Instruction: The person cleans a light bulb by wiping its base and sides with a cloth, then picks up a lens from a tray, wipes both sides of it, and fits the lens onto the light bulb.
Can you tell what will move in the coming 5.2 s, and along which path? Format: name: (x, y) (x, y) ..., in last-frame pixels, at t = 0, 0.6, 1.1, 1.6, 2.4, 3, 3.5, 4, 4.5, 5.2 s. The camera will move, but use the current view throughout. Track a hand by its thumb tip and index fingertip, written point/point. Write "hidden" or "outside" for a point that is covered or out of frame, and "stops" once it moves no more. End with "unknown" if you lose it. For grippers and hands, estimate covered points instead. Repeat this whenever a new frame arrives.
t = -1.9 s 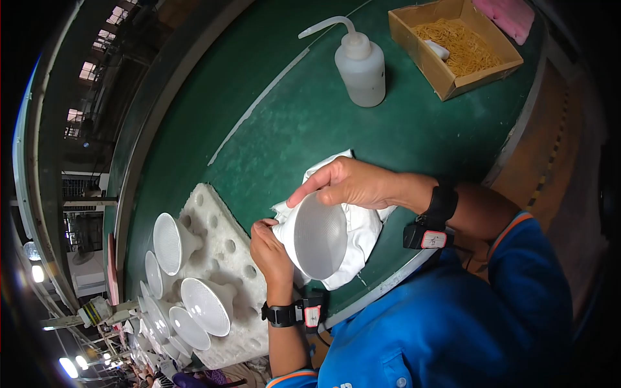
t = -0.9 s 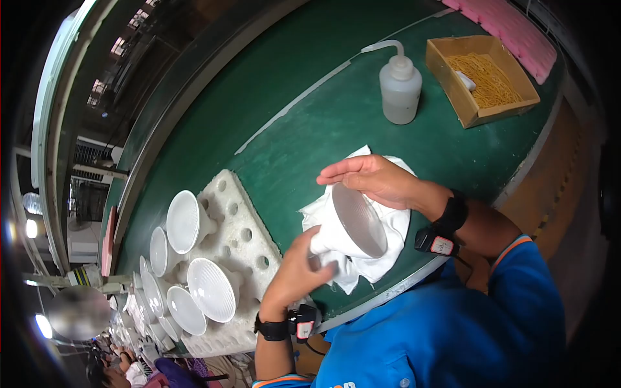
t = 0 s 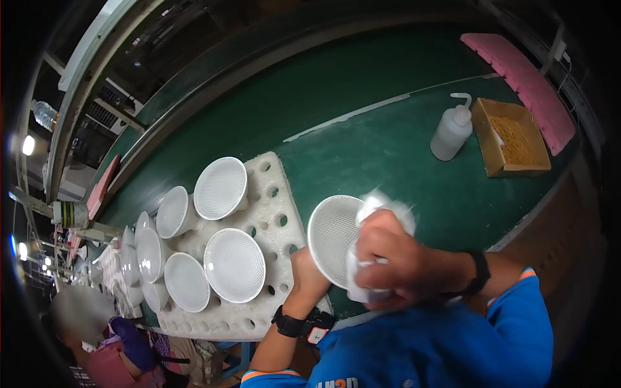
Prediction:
white reflector light bulb: (336, 241) (336, 253) (331, 222) (317, 233) (342, 188) (305, 191) stops
large white cloth: (378, 233) (397, 250) (381, 213) stops
small white wipe: (498, 139) (498, 139) (498, 139) (498, 139) (517, 125) (359, 201) (325, 197) (327, 199) (324, 198) (360, 163)
plastic squeeze bottle: (451, 133) (451, 133) (451, 133) (451, 133) (451, 133) (451, 133) (410, 165) (400, 162) (431, 130) (430, 130)
left hand: (343, 252)/(337, 243) (344, 256)/(334, 245) (335, 252)/(325, 239) (326, 243)/(312, 228) (345, 229)/(321, 207) (364, 218)/(365, 212) (333, 212)/(331, 214) (333, 213)/(331, 215) (330, 218)/(330, 211) (331, 227)/(307, 210)
right hand: (370, 290)/(371, 274) (360, 206)/(366, 200) (320, 294)/(307, 291) (445, 166)/(442, 155) (517, 134)/(515, 121) (443, 172)/(464, 135) (408, 179)/(408, 138) (403, 175)/(401, 143) (432, 129)/(443, 106) (380, 170)/(365, 162)

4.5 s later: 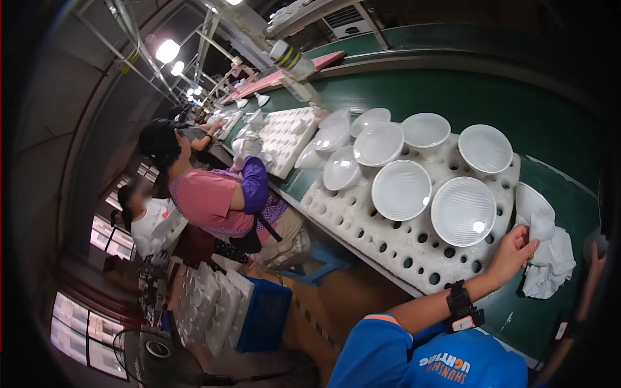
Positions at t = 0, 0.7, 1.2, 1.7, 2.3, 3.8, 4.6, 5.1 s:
white reflector light bulb: (531, 204) (531, 204) (538, 209) (552, 231) (549, 237) (524, 267) (475, 280) (482, 275)
small white wipe: (541, 223) (563, 221) (573, 233) (581, 241) (577, 253) (557, 267) (494, 242) (502, 258)
left hand: (537, 240)/(537, 235) (528, 247)/(526, 221) (520, 242)/(515, 229) (523, 245)/(523, 235) (533, 252)/(527, 243) (512, 264)/(513, 254) (448, 278)/(445, 278) (453, 278)/(449, 274)

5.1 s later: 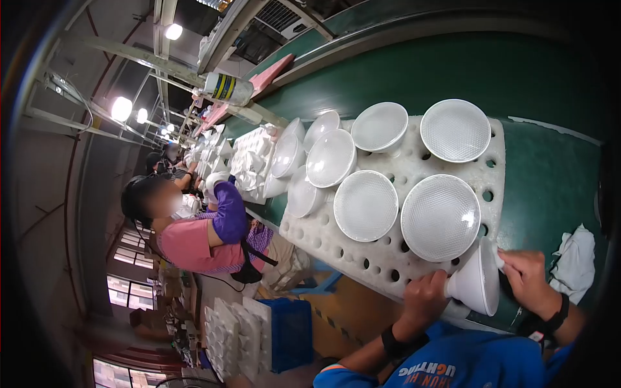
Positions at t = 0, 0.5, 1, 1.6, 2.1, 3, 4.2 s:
white reflector light bulb: (477, 278) (463, 284) (459, 283) (458, 289) (465, 286) (459, 287) (458, 287)
small white wipe: (498, 257) (520, 255) (521, 256) (512, 244) (517, 245) (510, 237) (519, 282)
left hand: (447, 282)/(442, 281) (450, 281)/(440, 285) (456, 279)/(443, 277) (460, 282)/(453, 267) (460, 290)/(456, 275) (459, 278)/(453, 271) (461, 283)/(449, 281)
right hand: (505, 269)/(500, 261) (500, 285)/(499, 268) (504, 278)/(501, 262) (496, 260)/(492, 245) (501, 263)/(495, 251) (496, 268)/(491, 254) (498, 302)/(496, 292)

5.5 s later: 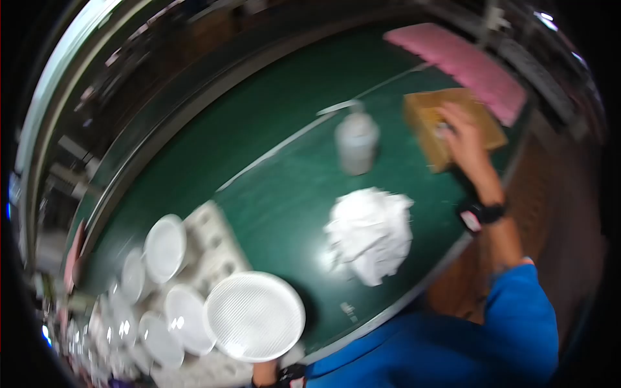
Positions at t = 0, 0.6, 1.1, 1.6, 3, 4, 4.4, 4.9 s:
white reflector light bulb: (254, 316) (287, 309) (279, 285) (281, 291) (265, 332) (262, 304) (253, 287) (261, 292)
large white cloth: (370, 234) (317, 357) (282, 361) (287, 365) (291, 317) stops
left hand: (283, 312)/(271, 315) (288, 313)/(276, 315) (289, 313)/(278, 316) (290, 317)/(279, 311) (277, 328)/(257, 316) (267, 303)/(256, 274) (252, 276)/(251, 254) (252, 280)/(252, 259)
right hand: (445, 132)/(438, 113) (308, 337)/(299, 334) (255, 343)/(249, 329) (258, 343)/(254, 332) (308, 387)/(236, 365) (280, 324)/(244, 319) (258, 306)/(225, 238) (252, 306)/(226, 251)

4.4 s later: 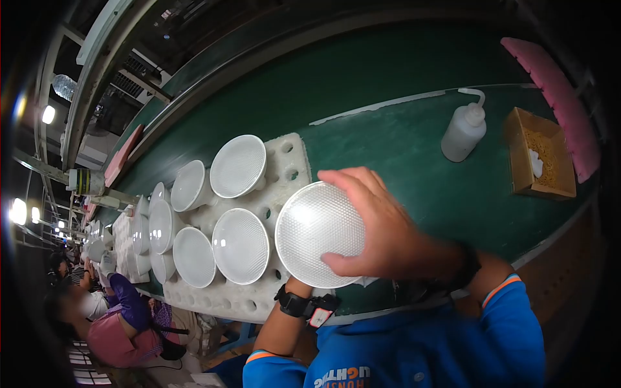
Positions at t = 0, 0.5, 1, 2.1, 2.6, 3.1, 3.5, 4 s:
white reflector light bulb: (325, 235) (329, 241) (329, 236) (362, 238) (367, 251) (360, 255) (349, 252) (362, 260)
large white cloth: (367, 279) (367, 279) (367, 279) (342, 219) (357, 182) (351, 191) (388, 202) (339, 205)
left hand: (323, 222)/(327, 200) (320, 225)/(324, 205) (322, 226)/(328, 206) (358, 244)/(352, 230) (373, 267)/(375, 259) (353, 249)/(349, 238) (358, 248)/(351, 242) (358, 248)/(354, 238)
right hand: (332, 257)/(328, 177) (327, 256)/(321, 191) (351, 217)/(333, 171) (346, 236)/(347, 226) (337, 187)/(347, 181) (344, 181)/(347, 177) (392, 205)/(388, 196) (335, 207)/(339, 199)

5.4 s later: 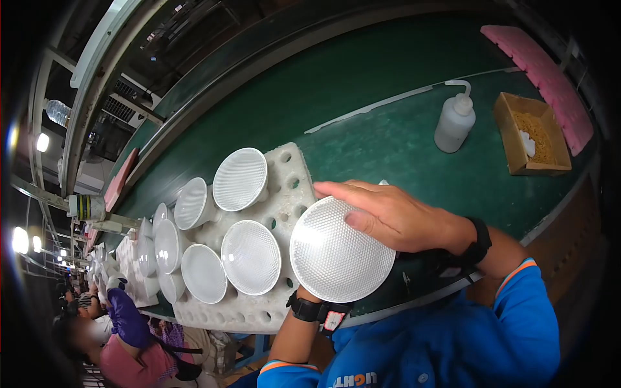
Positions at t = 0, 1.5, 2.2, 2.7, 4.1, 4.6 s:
white reflector light bulb: hidden hidden hidden (348, 245) (356, 212) (315, 200)
large white cloth: hidden (322, 275) (367, 248) (368, 196) (393, 192) (379, 207)
right hand: (348, 223)/(323, 187) (355, 257)/(364, 252) (378, 256)/(389, 246) (377, 228)/(382, 211) (312, 282)/(292, 254) (377, 195)/(369, 188)

